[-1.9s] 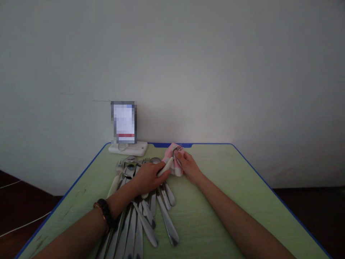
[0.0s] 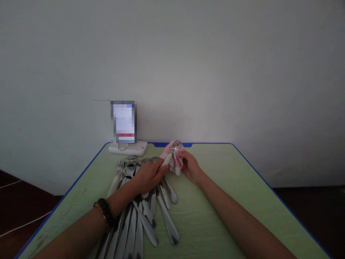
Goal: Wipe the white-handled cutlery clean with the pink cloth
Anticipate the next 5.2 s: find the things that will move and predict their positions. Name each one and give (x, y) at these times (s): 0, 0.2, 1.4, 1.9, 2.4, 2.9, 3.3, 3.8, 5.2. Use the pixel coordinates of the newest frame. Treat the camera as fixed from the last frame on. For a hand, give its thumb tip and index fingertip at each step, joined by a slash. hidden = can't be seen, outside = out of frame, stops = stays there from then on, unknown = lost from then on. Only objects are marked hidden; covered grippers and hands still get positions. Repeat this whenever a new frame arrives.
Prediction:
white-handled fork: (170, 156) (169, 158) (169, 162) stops
right hand: (178, 153)/(177, 153) (176, 154)/(174, 152) (175, 154)/(173, 152) (178, 150)/(176, 151) (182, 146)/(180, 150) (182, 146)/(179, 151) (182, 146)/(179, 151) (181, 146)/(178, 153) (179, 148)/(176, 154)

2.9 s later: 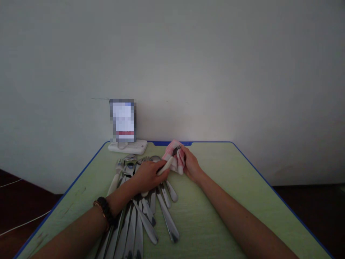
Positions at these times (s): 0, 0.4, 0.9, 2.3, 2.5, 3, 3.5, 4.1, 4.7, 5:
right hand: (182, 145)/(179, 150) (182, 144)/(179, 150) (181, 145)/(178, 151) (179, 146)/(176, 152) (180, 149)/(179, 154) (175, 151)/(173, 151) (179, 146)/(177, 147) (180, 147)/(178, 147) (175, 151)/(173, 154) (174, 151)/(173, 155)

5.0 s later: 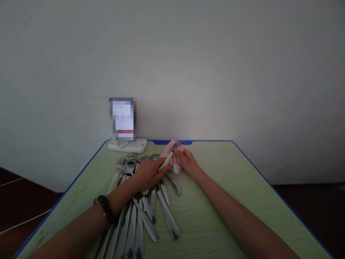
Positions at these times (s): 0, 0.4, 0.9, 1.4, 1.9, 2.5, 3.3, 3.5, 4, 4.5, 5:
white-handled fork: (170, 156) (171, 158) (170, 156) (170, 157) (164, 154) (163, 153) (162, 116) (162, 118) (162, 112) (161, 105) (154, 116)
pink cloth: (174, 155) (178, 152) (174, 155) (177, 151) (176, 155) (176, 155) (182, 135) (188, 132) (180, 125) (185, 124) (184, 132)
left hand: (169, 167)/(166, 167) (168, 166)/(164, 170) (168, 165)/(165, 168) (168, 165)/(164, 169) (164, 158)/(162, 151) (162, 156)/(159, 152) (162, 108)/(164, 118) (163, 110)/(165, 120) (167, 111)/(169, 119) (166, 101)/(165, 102) (146, 105)/(140, 98)
right hand: (174, 150)/(173, 154) (180, 147)/(179, 149) (175, 150)/(173, 152) (181, 146)/(178, 149) (178, 148)/(174, 148) (177, 148)/(172, 148) (186, 122)/(179, 126) (191, 119)/(185, 124) (178, 138)/(174, 116) (191, 115)/(183, 109) (190, 122)/(181, 119)

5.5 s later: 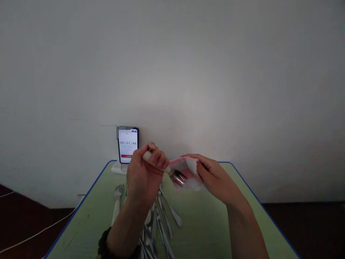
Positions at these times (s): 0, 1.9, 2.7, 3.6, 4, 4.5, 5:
white-handled fork: (166, 168) (148, 165) (166, 173) (161, 168) (162, 172) (164, 173) (167, 178)
pink cloth: (186, 172) (193, 175) (185, 174) (184, 171) (183, 181) (179, 180) (185, 184)
left hand: (150, 146)/(151, 151) (107, 146)/(107, 172) (142, 149)/(135, 175) (132, 149)/(130, 174) (130, 149)/(127, 175) (131, 151)/(128, 178) (136, 154)/(127, 182)
right hand: (192, 161)/(179, 159) (192, 166)/(184, 168) (184, 161)/(172, 164) (178, 164)/(179, 158) (177, 174)/(172, 159) (172, 173)/(168, 176) (176, 178)/(176, 187)

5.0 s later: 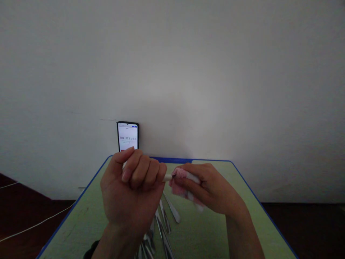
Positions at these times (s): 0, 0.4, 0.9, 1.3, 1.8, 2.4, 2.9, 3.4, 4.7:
white-handled fork: (167, 178) (172, 172) (178, 168) (176, 175) (169, 176) (171, 173) stops
pink cloth: (185, 184) (184, 176) (199, 168) (199, 169) (181, 172) (182, 173) stops
left hand: (134, 151)/(124, 181) (143, 146)/(130, 177) (176, 170)/(174, 176) (182, 181)/(170, 193) (173, 177)/(164, 189) (175, 174)/(171, 179) (174, 174)/(169, 177) (175, 174)/(171, 173) (175, 172)/(173, 170)
right hand: (176, 177)/(176, 187) (179, 169)/(173, 174) (196, 162)/(191, 171) (197, 165)/(186, 165) (178, 170)/(176, 172) (181, 168)/(179, 167) (181, 168)/(180, 164) (183, 167)/(183, 161) (186, 166)/(183, 166)

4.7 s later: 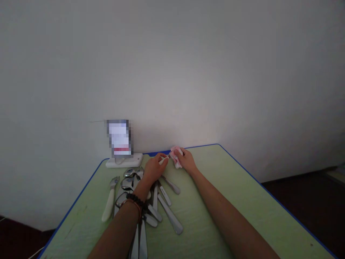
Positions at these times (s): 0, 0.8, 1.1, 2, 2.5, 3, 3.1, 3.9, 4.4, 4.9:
white-handled fork: (164, 159) (169, 156) (169, 156) (170, 159) (171, 160) (171, 159) (171, 159) (171, 160) (171, 159) (170, 154)
pink cloth: (176, 157) (183, 153) (184, 152) (179, 158) (181, 157) (181, 157) (181, 157) (180, 158) (179, 159) (177, 158)
left hand: (167, 157)/(165, 157) (168, 158)/(167, 154) (169, 157)/(168, 154) (171, 161)/(170, 159) (173, 161)/(172, 160) (172, 162)/(172, 161) (172, 162)/(172, 160) (172, 161)/(171, 160) (172, 160)/(171, 158) (170, 158)/(169, 159)
right hand: (175, 150)/(174, 152) (186, 144)/(182, 147) (192, 141)/(182, 146) (176, 153)/(175, 150) (178, 150)/(177, 151) (179, 154)/(177, 151) (179, 155)/(177, 151) (180, 154)/(176, 149) (178, 152)/(179, 146) (181, 155)/(177, 148)

